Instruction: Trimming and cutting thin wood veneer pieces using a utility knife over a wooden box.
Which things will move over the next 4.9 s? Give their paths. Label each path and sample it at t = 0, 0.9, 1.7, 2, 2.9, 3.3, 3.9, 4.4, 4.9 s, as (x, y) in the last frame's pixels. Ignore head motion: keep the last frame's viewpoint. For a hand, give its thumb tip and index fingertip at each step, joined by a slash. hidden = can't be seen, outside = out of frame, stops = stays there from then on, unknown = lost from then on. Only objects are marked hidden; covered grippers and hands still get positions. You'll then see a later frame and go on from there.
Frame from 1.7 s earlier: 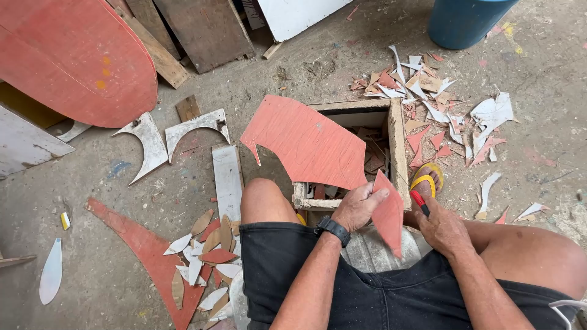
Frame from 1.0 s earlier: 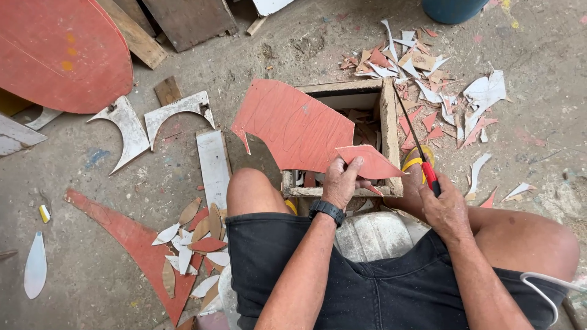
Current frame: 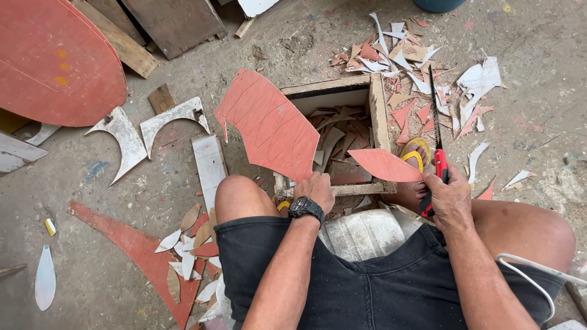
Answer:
red-handled hand saw: (439, 149) (429, 148) (415, 151) (430, 153) (400, 186) (400, 191) (397, 190) (398, 192) (381, 175)
small leaf-shaped red veneer piece: (385, 165) (379, 166) (385, 166) (378, 164) (378, 176) (360, 183) stops
large red veneer sheet with traced outlines: (268, 126) (263, 143) (269, 146) stops
left hand: (334, 192)/(326, 186) (291, 135)/(285, 133) (388, 174)/(375, 172) (381, 166)/(369, 167) (375, 172)/(371, 179) (375, 173)/(375, 177) stops
right hand: (424, 174)/(433, 162) (420, 172)/(426, 158) (410, 172)/(415, 161) (423, 173)/(433, 158) (408, 212)/(410, 185) (409, 217)/(409, 190) (404, 213)/(406, 190) (405, 213)/(403, 194) (388, 192)/(387, 176)

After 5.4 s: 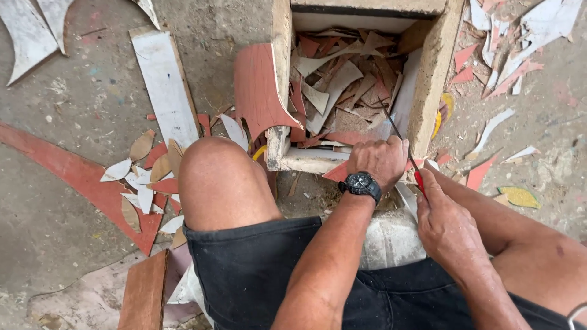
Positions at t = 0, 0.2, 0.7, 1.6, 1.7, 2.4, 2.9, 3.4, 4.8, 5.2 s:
red-handled hand saw: (415, 170) (433, 202) (415, 170) (418, 170) (418, 169) (447, 227) (424, 183) (434, 186) (465, 222) (504, 214)
small leaf-shaped red veneer piece: (371, 168) (372, 168) (371, 168) (373, 167) (372, 166) (373, 167) (368, 167) (370, 168) (433, 202) (403, 171)
left hand: (407, 143)/(392, 158) (405, 139)/(392, 156) (403, 140)/(390, 159) (405, 139)/(391, 157) (406, 138)/(391, 156) (401, 138)/(390, 154) (401, 134)/(391, 151) (405, 135)/(395, 144) (422, 160)/(423, 152) (390, 130)/(400, 119)
right hand: (419, 197)/(423, 170) (440, 238)/(442, 202) (420, 198)/(423, 168) (422, 201)/(426, 171) (421, 201)/(425, 170) (451, 264)/(453, 225) (429, 218)/(430, 187) (443, 219)/(444, 178) (461, 246)/(443, 259) (488, 248)/(520, 219)

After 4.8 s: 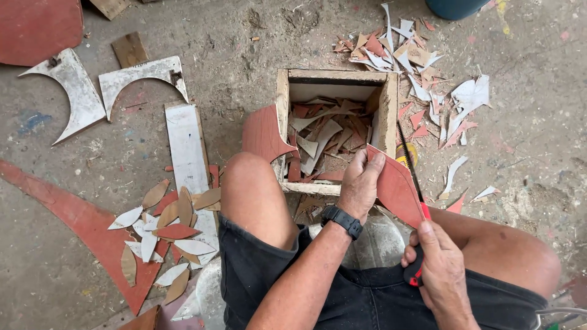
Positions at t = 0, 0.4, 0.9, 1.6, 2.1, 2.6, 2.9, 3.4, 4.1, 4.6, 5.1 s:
red-handled hand saw: (423, 203) (451, 197) (448, 201) (434, 193) (416, 189) (423, 188) (432, 189) (412, 189) (408, 185) (405, 176) (411, 193)
small leaf-shaped red veneer piece: (396, 186) (376, 176) (382, 175) (381, 180) (387, 173) stops
left hand: (381, 153)/(384, 153) (361, 144)/(368, 141) (369, 160)/(375, 145) (376, 158)/(376, 159) (379, 149)/(376, 159) (388, 149)/(382, 159) (389, 149)/(383, 160) (385, 151)/(379, 157) (384, 155)/(380, 157) (382, 157)/(380, 158) (383, 152)/(379, 157)
right hand: (425, 222)/(414, 236) (445, 222)/(464, 202) (445, 224)/(458, 207) (432, 222)/(444, 198) (418, 216)/(428, 193) (421, 215)/(434, 192) (429, 216)/(442, 194) (417, 217)/(421, 190) (413, 209)/(415, 185) (409, 197)/(409, 176) (416, 219)/(419, 192)

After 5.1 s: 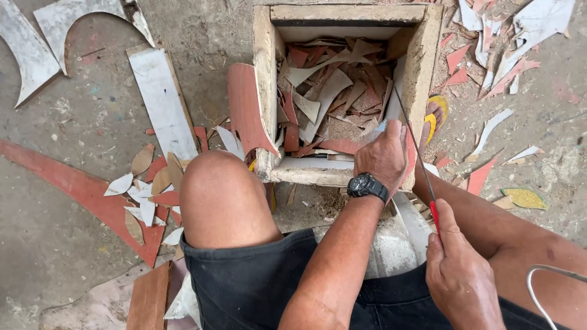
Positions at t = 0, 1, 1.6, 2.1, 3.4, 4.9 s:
red-handled hand saw: (433, 201) (414, 153) (414, 148) (412, 164) (422, 181) (449, 234)
left hand: (401, 133)/(395, 137) (398, 137)/(396, 138) (408, 131)/(400, 137) (383, 139)/(388, 141) (399, 139)/(390, 142) (397, 137)/(392, 143)
right hand: (434, 239)/(443, 199) (414, 185)/(421, 150) (409, 177)/(413, 145) (414, 204)/(418, 164) (425, 224)/(431, 185) (459, 285)/(466, 240)

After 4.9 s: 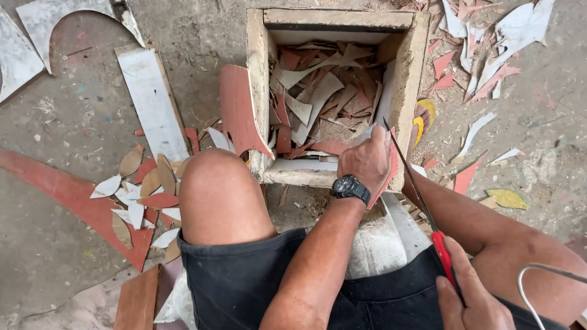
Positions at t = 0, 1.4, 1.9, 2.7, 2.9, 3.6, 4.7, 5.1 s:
red-handled hand saw: (436, 231) (423, 217) (420, 193) (409, 185) (403, 167) (401, 161) (405, 178) (398, 163)
right hand: (445, 280)/(451, 236) (428, 260)/(431, 220) (420, 231)/(427, 200) (411, 224)/(420, 191) (406, 202)/(413, 170) (404, 197)/(412, 164) (408, 220)/(410, 181) (400, 195)/(405, 162)

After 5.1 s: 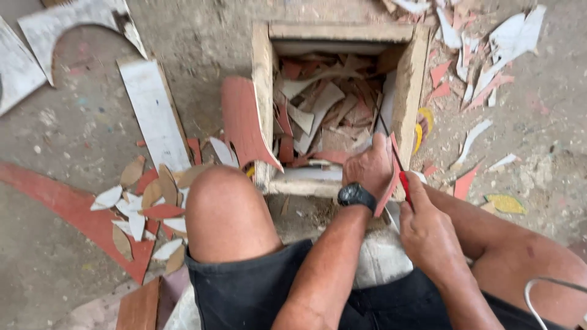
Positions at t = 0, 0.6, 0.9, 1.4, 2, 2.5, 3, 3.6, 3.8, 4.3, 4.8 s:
red-handled hand saw: (403, 172) (405, 168) (436, 237) (402, 168) (404, 165) (406, 168) (400, 169) (403, 168) (427, 218) (402, 169) (437, 231)
small leaf-shaped red veneer piece: (392, 177) (394, 174) (395, 173) (392, 178) (395, 173) (386, 179) (392, 164) (395, 169) (392, 163) (395, 159) (395, 167)
left hand: (378, 149)/(381, 152) (397, 145)/(387, 151) (389, 144)/(384, 148) (389, 146)/(384, 153) (395, 145)/(384, 149) (391, 159)/(382, 150) (392, 142)/(381, 149) (392, 137)/(386, 152) (385, 135)/(378, 148) (390, 136)/(384, 150) (391, 136)/(381, 147)
right hand: (406, 204)/(409, 171) (410, 200)/(413, 169) (444, 282)/(444, 245) (406, 198)/(409, 168) (408, 198)/(414, 169) (409, 199)/(411, 167) (401, 200)/(407, 172) (408, 200)/(411, 170) (434, 261)/(440, 220) (405, 201)/(410, 170) (448, 275)/(455, 234)

